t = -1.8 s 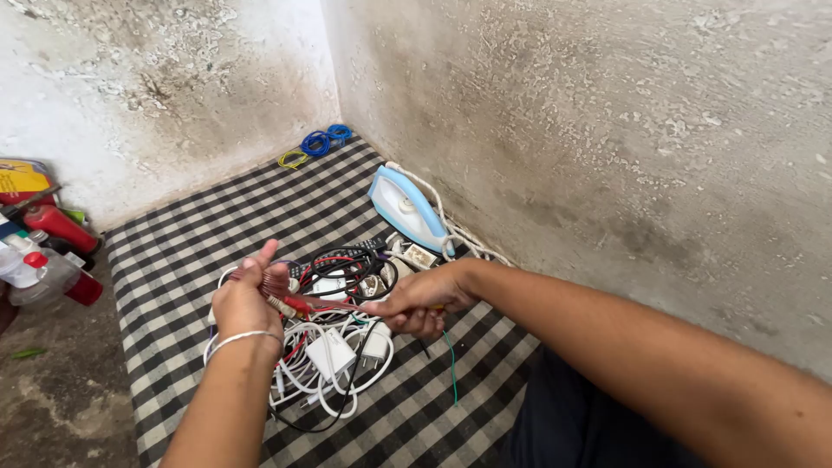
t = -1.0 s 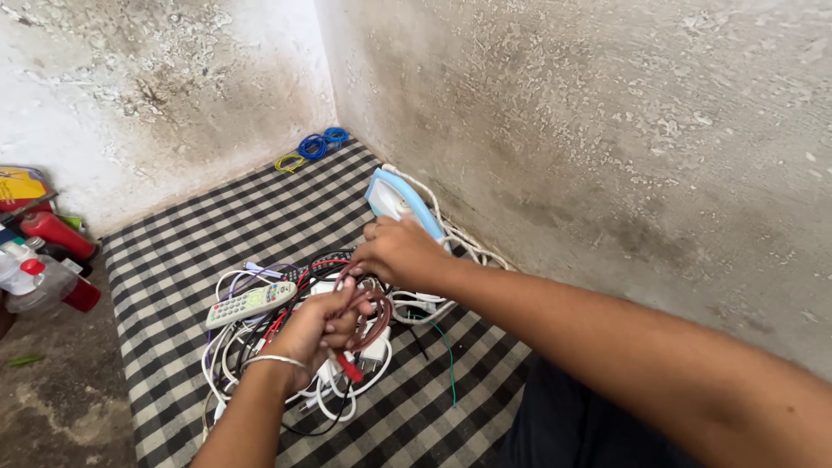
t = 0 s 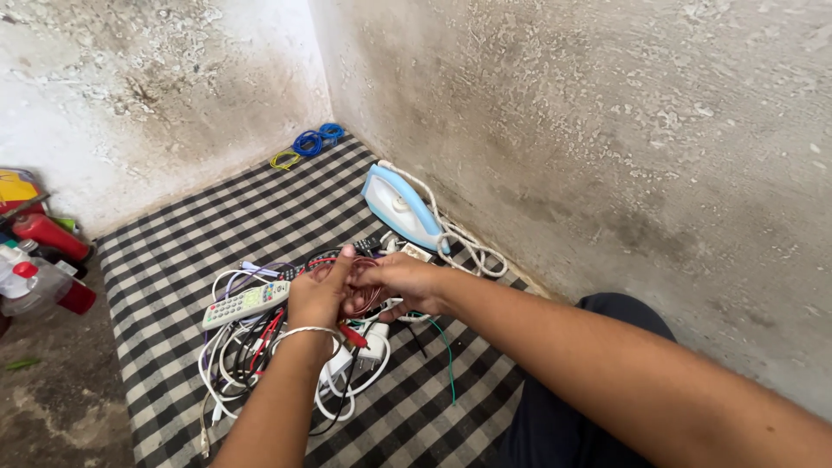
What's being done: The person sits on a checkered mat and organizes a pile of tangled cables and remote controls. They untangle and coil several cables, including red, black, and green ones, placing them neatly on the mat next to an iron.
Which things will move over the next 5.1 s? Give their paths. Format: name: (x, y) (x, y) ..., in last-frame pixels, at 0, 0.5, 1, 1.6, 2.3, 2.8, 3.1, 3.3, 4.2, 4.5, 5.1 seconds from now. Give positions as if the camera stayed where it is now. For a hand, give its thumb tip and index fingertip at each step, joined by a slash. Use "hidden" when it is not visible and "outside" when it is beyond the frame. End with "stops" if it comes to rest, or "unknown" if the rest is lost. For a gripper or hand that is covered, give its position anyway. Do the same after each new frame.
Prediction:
reddish RCA cable with colored plugs: (359, 286) (364, 284) (364, 281) (368, 286) (373, 298) (376, 299) (372, 302) (366, 297) (348, 288) (349, 293) (340, 273)
left hand: (349, 252)/(353, 280) (371, 266)/(366, 274) (356, 270)/(359, 265) (361, 278)/(365, 276) (365, 289)/(370, 289) (363, 278)/(377, 286) (358, 291)/(364, 288) (352, 279)/(358, 285) (355, 282)/(359, 294) (323, 281)/(334, 289) (313, 267)/(331, 262)
right hand: (353, 279)/(353, 291) (374, 273)/(367, 277) (371, 282)/(364, 277) (373, 290)/(369, 289) (385, 305)/(389, 306) (386, 292)/(387, 302) (382, 298)/(382, 286) (375, 290)/(372, 273) (361, 274)/(365, 282) (370, 267)/(380, 282) (349, 262)/(339, 276)

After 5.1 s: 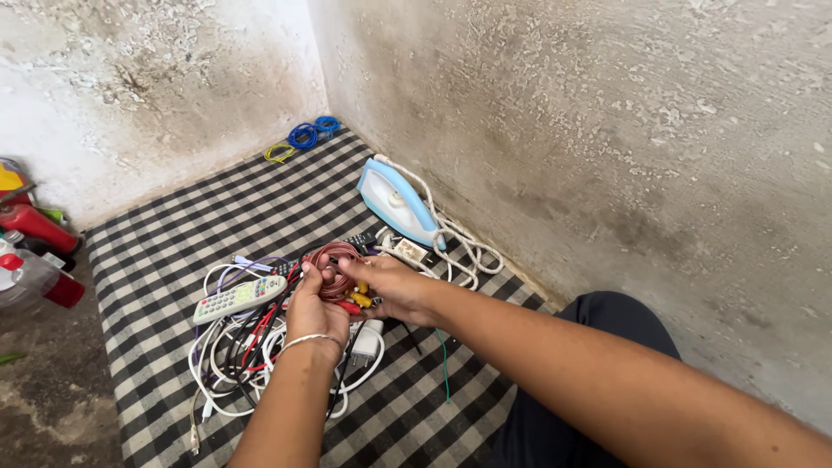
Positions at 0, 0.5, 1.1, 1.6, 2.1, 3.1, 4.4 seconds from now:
reddish RCA cable with colored plugs: (333, 270) (332, 244) (310, 203) (311, 179) (299, 184) (297, 174) (354, 140)
left hand: (305, 264)/(323, 260) (316, 248)/(334, 247) (308, 224)/(307, 205) (315, 193)/(308, 171) (304, 199)/(277, 179) (303, 194)/(289, 178) (346, 181)/(350, 142)
right hand: (342, 260)/(331, 274) (344, 246)/(339, 248) (322, 209)/(310, 193) (323, 179)/(327, 158) (310, 187)/(316, 167) (304, 188)/(300, 166) (355, 157)/(354, 140)

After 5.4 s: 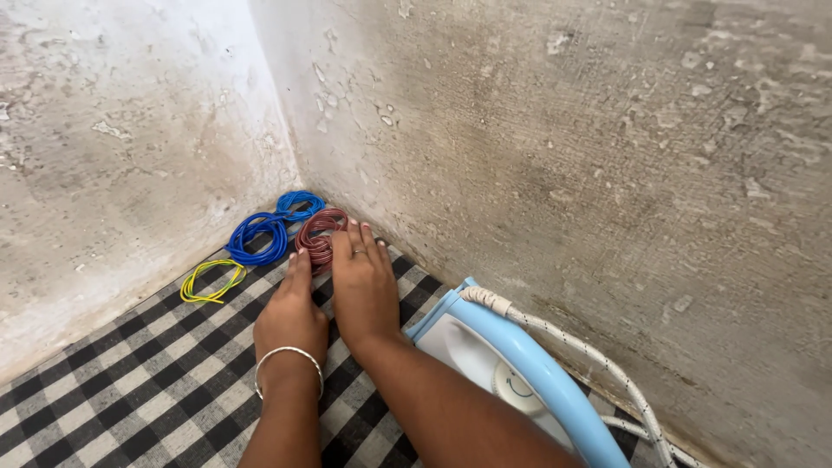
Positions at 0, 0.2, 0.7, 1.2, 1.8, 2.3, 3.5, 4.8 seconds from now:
left hand: (304, 303)/(302, 250) (308, 281)/(302, 274) (303, 292)/(314, 259) (313, 290)/(319, 260) (310, 292)/(317, 265) (327, 335)/(318, 296) outside unknown
right hand: (343, 256)/(340, 239) (340, 259)/(341, 231) (335, 259)/(337, 243) (335, 267)/(336, 260) (329, 287)/(327, 276) (331, 332)/(329, 299) outside unknown

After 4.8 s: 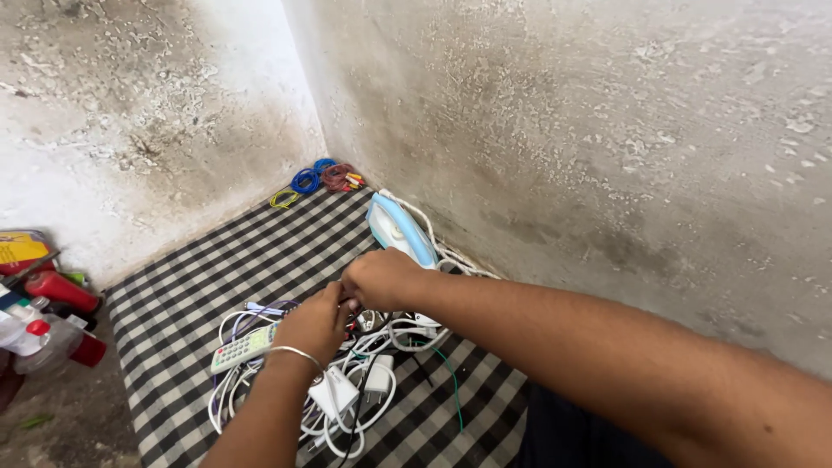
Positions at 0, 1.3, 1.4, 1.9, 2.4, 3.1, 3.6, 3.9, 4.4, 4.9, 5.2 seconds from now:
thick black power cord: (354, 319) (354, 311) (353, 300) (359, 298) (445, 322) (453, 369) (460, 378) (465, 386) (455, 380) (452, 384) (463, 384)
left hand: (352, 302)/(340, 298) (351, 315)/(346, 318) (343, 303)/(345, 303) (312, 243)/(322, 254) (330, 275)/(334, 271) (345, 369)/(351, 353) (359, 391)/(371, 373) (367, 395)/(368, 386) (371, 352)/(360, 354) (369, 357)/(371, 332) (370, 366)/(375, 353)
right hand: (356, 305)/(360, 297) (362, 319)/(364, 306) (364, 298)/(364, 291) (359, 236)/(367, 239) (339, 278)/(342, 257) (389, 350)/(359, 331) (405, 360)/(384, 361) (404, 368)/(383, 368) (408, 330)/(387, 328) (381, 342)/(383, 335) (403, 349)/(398, 347)

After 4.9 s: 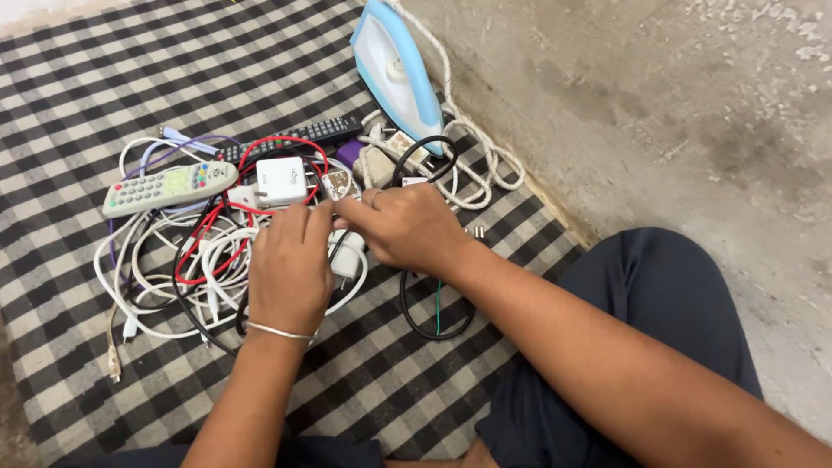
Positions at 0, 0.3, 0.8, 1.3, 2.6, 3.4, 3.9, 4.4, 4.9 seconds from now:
thick black power cord: (422, 279) (431, 278) (427, 275) (338, 188) (317, 111) (328, 175) (343, 177) (357, 232) (340, 173)
left hand: (324, 237)/(331, 204) (324, 249)/(334, 233) (344, 224)/(338, 205) (273, 201)/(274, 184) (326, 129)/(301, 116) (312, 203)/(300, 196) (292, 182)/(293, 180) (261, 195)/(274, 187) (162, 191)/(183, 180)
right hand: (344, 221)/(348, 211) (373, 234)/(365, 230) (344, 219)/(347, 208) (357, 188)/(378, 190) (315, 126)/(298, 96) (343, 198)/(356, 197) (376, 210)/(371, 207) (415, 218)/(378, 223) (462, 158)/(429, 157)

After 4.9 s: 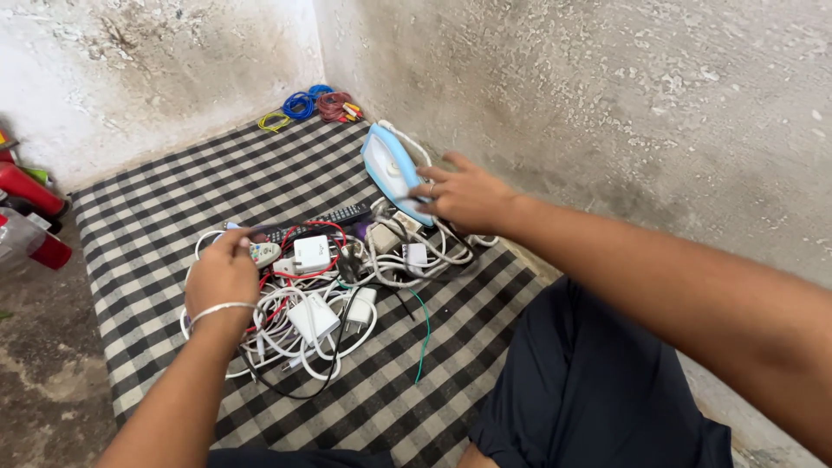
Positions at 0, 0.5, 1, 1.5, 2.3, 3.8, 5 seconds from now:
thick black power cord: (358, 224) (382, 308) (315, 267) (337, 261) (341, 217) (360, 240) (355, 268)
left hand: (242, 239)/(253, 233) (299, 219)/(302, 223) (292, 279)/(297, 271) (324, 278)/(323, 272) (331, 223)/(328, 220) (348, 248)/(364, 265) (353, 279)/(344, 270)
right hand: (443, 209)/(420, 210) (306, 223)/(300, 211) (330, 264)/(322, 260) (334, 265)/(345, 254) (340, 207)/(342, 205) (384, 241)/(377, 217) (380, 256)/(360, 247)

